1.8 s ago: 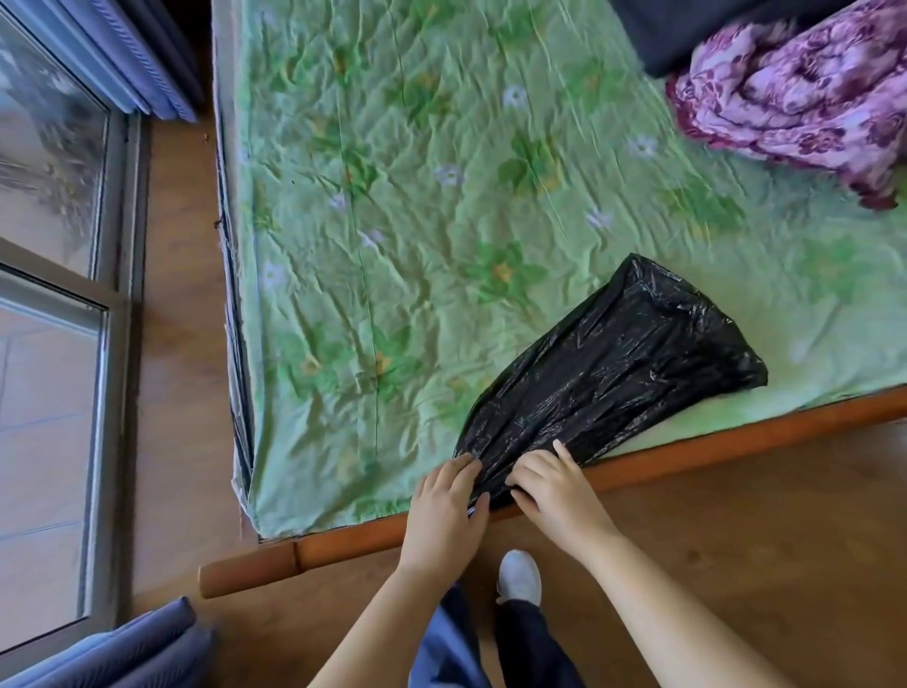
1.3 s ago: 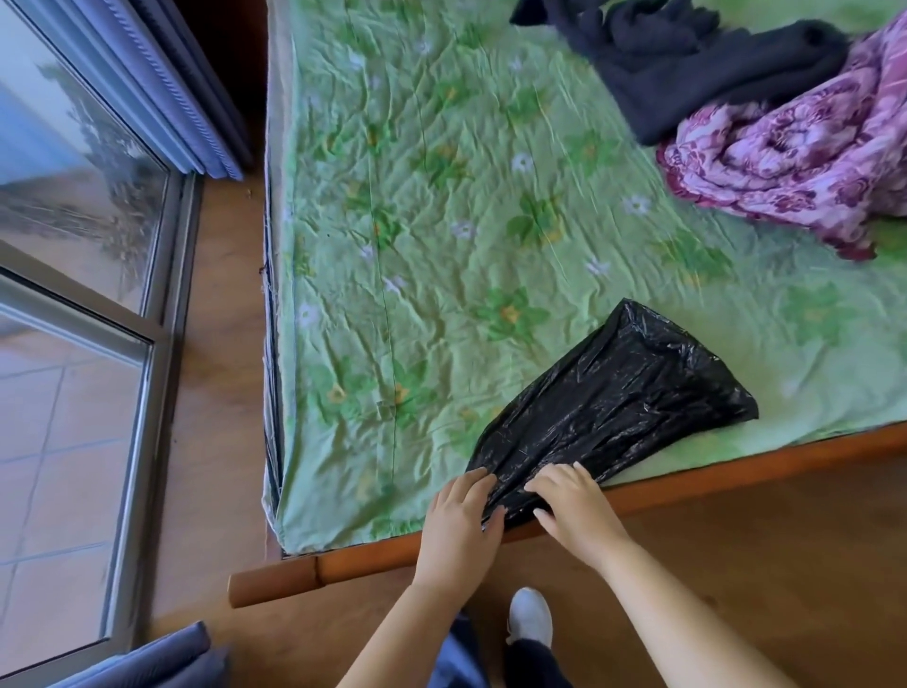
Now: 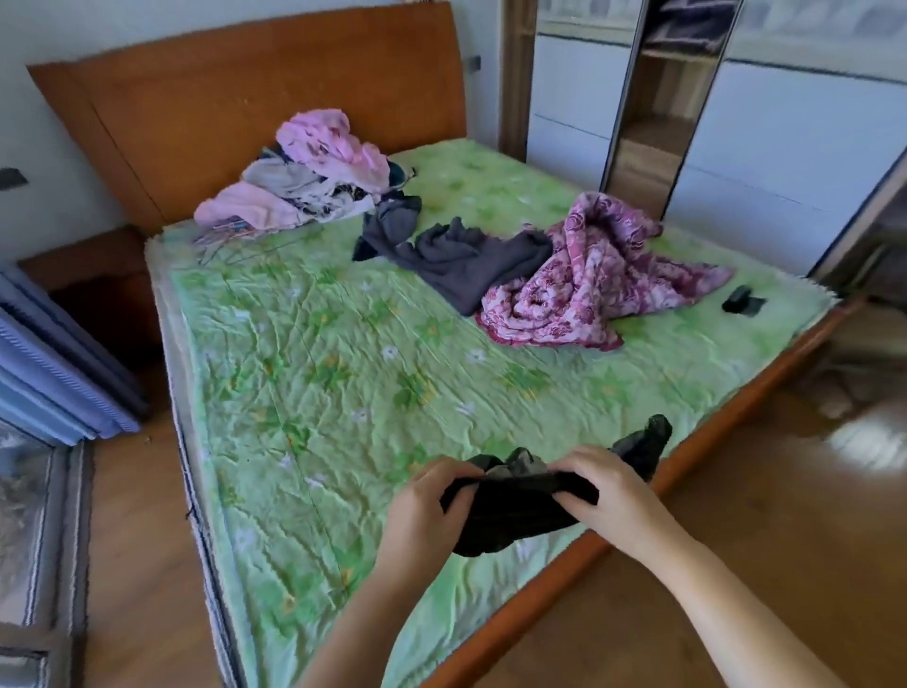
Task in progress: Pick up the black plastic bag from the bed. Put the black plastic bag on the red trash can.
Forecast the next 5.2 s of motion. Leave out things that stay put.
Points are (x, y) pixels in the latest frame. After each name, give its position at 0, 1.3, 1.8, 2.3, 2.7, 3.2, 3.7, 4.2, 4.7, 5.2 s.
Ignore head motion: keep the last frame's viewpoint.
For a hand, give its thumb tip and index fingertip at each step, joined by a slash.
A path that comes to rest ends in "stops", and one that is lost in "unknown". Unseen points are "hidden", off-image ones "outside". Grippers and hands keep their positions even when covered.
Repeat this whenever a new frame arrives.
black plastic bag: (531, 499) outside hidden hidden hidden hidden hidden hidden hidden outside

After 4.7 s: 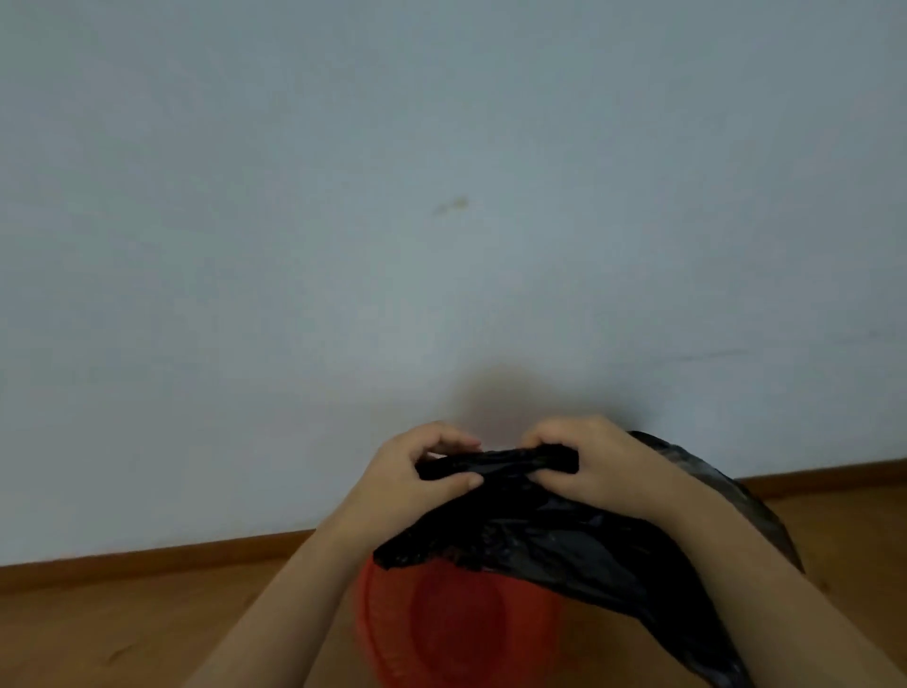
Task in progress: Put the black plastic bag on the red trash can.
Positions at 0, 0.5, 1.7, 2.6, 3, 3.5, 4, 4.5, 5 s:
black plastic bag: (560, 536) (541, 558) (536, 637) (510, 618) (499, 598) (495, 611) (463, 597) (444, 592) (464, 604)
left hand: (481, 479)/(484, 446) (490, 508)/(493, 505) (457, 558)/(464, 566) (442, 551)/(443, 555) (458, 546)/(462, 538) (459, 532)/(463, 541) (422, 541)/(418, 528) (383, 534)/(388, 543) (441, 563)/(437, 512)
right hand: (528, 473)/(514, 465) (514, 502)/(498, 495) (503, 575)/(488, 542) (492, 559)/(482, 523) (500, 525)/(495, 523) (482, 538)/(471, 512) (477, 528)/(469, 531) (454, 588)/(458, 478) (469, 544)/(458, 545)

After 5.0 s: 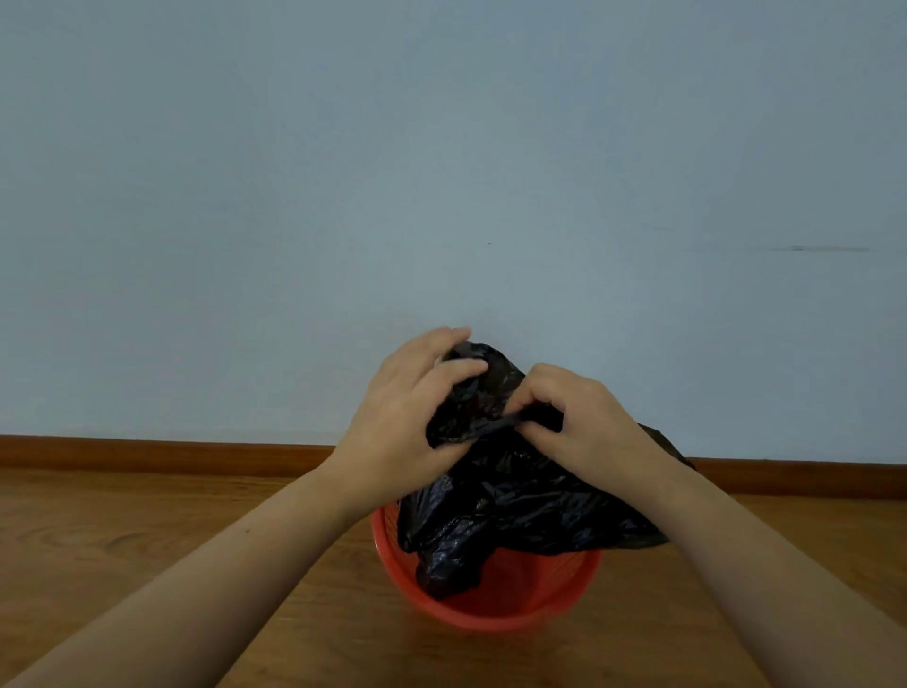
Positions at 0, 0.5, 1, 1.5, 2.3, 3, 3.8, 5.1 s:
black plastic bag: (503, 479) (469, 477) (480, 504) (490, 500) (480, 510) (479, 503) (511, 606) (507, 620)
red trash can: (488, 536) (488, 536) (488, 536) (488, 536) (488, 536) (488, 536) (515, 615) (504, 635)
left hand: (482, 425)/(483, 369) (441, 487)/(432, 474) (452, 590)/(425, 545) (441, 600)/(412, 575) (408, 603)/(391, 592) (407, 551)/(385, 568) (390, 548)/(383, 542) (478, 493)/(475, 456)
right hand: (513, 420)/(502, 415) (507, 506)/(508, 482) (512, 561)/(514, 515) (522, 632)/(526, 565) (517, 623)/(503, 613) (486, 616)/(468, 552) (525, 501)/(519, 452) (545, 495)/(530, 451)

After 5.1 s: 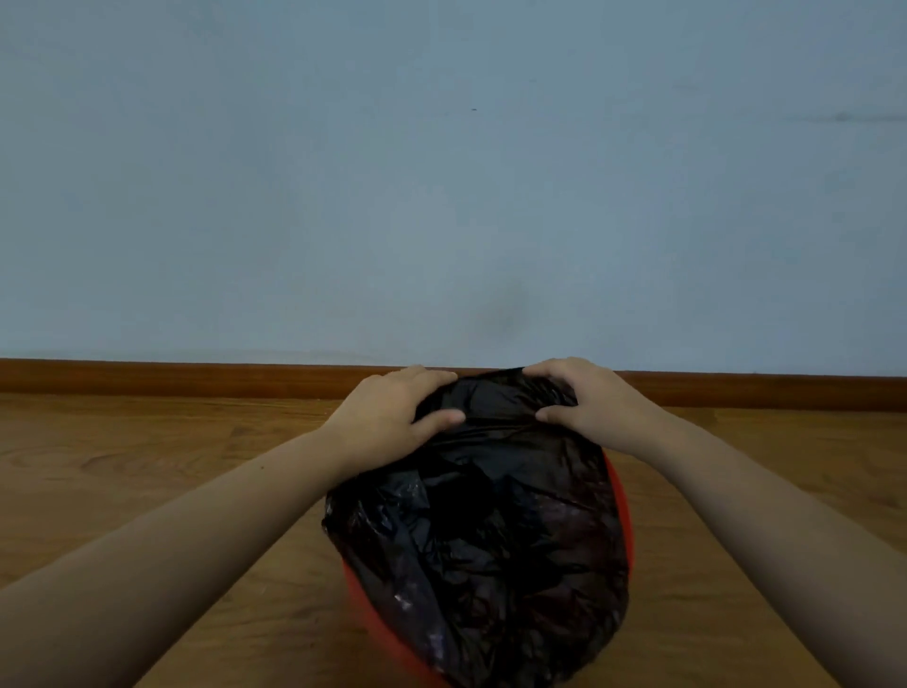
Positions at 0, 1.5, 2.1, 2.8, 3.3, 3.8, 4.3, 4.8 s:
black plastic bag: (489, 525) (482, 513) (438, 496) (434, 507) (415, 529) (419, 528) (417, 533) (427, 535)
red trash can: (485, 539) (463, 566) (455, 525) (452, 521) (450, 539) (441, 533) stops
left hand: (460, 405)/(458, 369) (479, 384)/(490, 383) (380, 401)/(367, 395) (491, 391)/(499, 361) (437, 395)/(425, 386) (432, 386)/(421, 360) (426, 385)/(422, 382) (409, 388)/(399, 385)
right hand: (530, 407)/(517, 364) (548, 401)/(555, 399) (525, 397)/(536, 383) (547, 396)/(528, 400) (517, 380)/(528, 372) (477, 407)/(496, 400) (510, 400)/(518, 409) (490, 394)/(510, 409)

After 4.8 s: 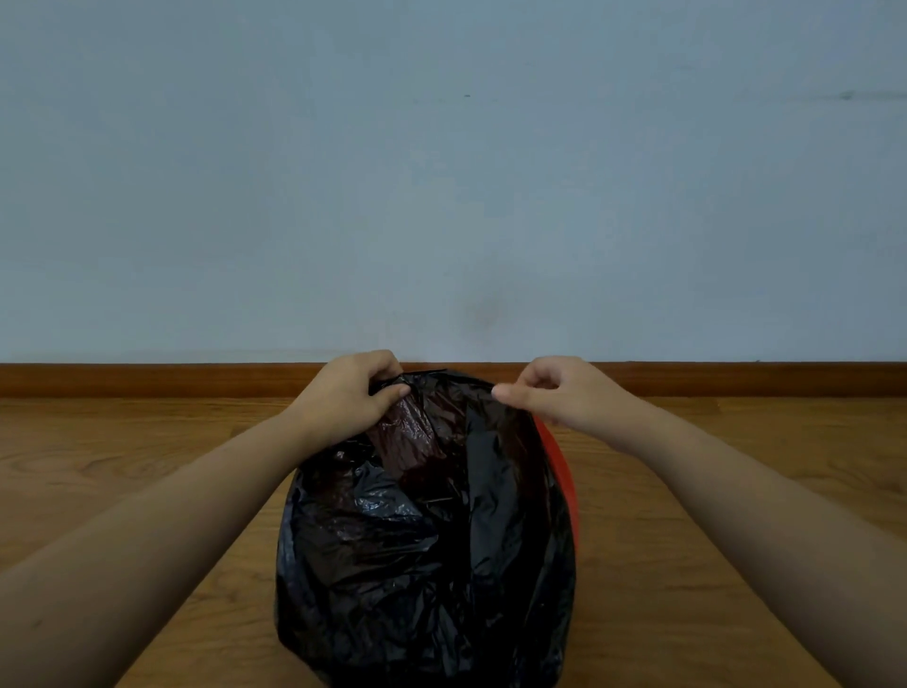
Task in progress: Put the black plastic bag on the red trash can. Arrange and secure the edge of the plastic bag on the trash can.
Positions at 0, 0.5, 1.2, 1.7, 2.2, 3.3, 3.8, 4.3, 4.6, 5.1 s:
black plastic bag: (429, 532) (437, 530) (456, 541) (478, 541) (478, 549) (493, 435) (545, 410) (549, 413) (541, 415) (505, 458)
red trash can: (439, 532) (443, 530) (456, 545) (474, 546) (475, 553) (494, 443) (539, 426) (543, 428) (535, 426) (505, 465)
left hand: (408, 383)/(398, 381) (408, 386)/(398, 380) (460, 393)/(472, 390) (434, 385)/(445, 386) (453, 401)/(461, 385) (403, 346)/(383, 354) (416, 379)/(396, 394) (423, 384)/(402, 397) (422, 370)/(399, 384) (437, 363)/(420, 360)
right hand: (490, 389)/(510, 403) (511, 390)/(529, 397) (522, 381)/(535, 383) (513, 382)/(491, 391) (525, 392)/(522, 396) (548, 338)/(537, 315) (451, 500)/(448, 458) (470, 563)/(469, 482) (454, 556)/(461, 498) (501, 487)/(499, 417)

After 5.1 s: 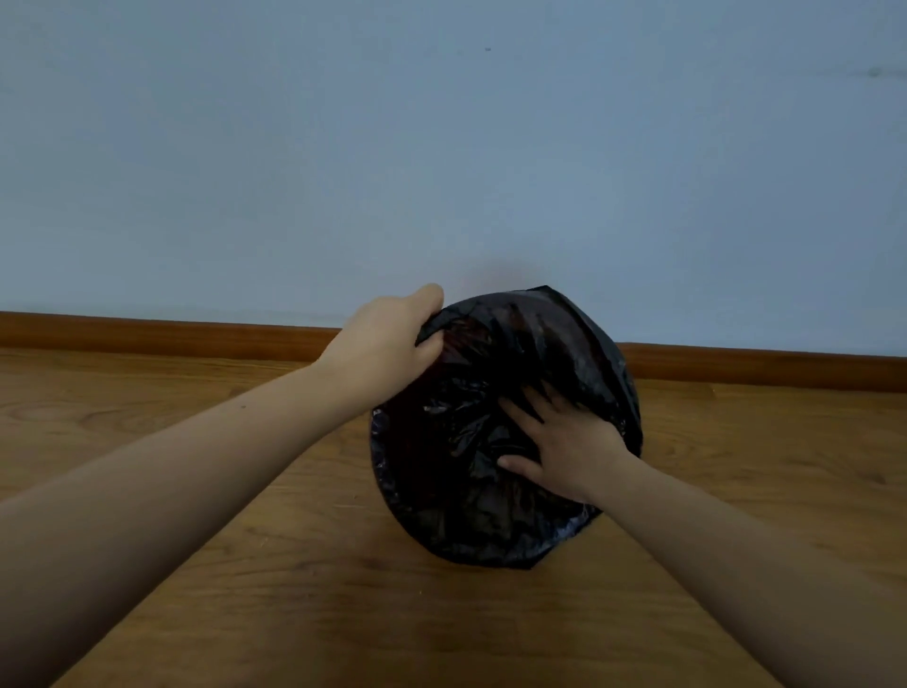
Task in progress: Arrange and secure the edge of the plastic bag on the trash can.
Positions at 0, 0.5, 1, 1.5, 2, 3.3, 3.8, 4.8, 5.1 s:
black plastic bag: (503, 426) (508, 412) (507, 412) (504, 416) (484, 418) (450, 442) (514, 450) (490, 412) (514, 406)
red trash can: (503, 430) (505, 418) (504, 416) (501, 418) (483, 421) (448, 443) (508, 449) (485, 415) (508, 409)
left hand: (441, 327)/(425, 323) (458, 310)/(450, 306) (455, 303)/(455, 297) (450, 309)/(447, 305) (460, 299)/(461, 290) (463, 306)/(461, 297) (490, 307)/(487, 299) (482, 277)/(474, 269) (499, 266)/(490, 257)
right hand: (497, 455)/(498, 388) (469, 482)/(469, 421) (460, 504)/(455, 434) (453, 479)/(455, 425) (434, 525)/(425, 453) (427, 494)/(430, 419) (393, 442)/(417, 377) (421, 472)/(426, 407) (403, 446)/(409, 400)

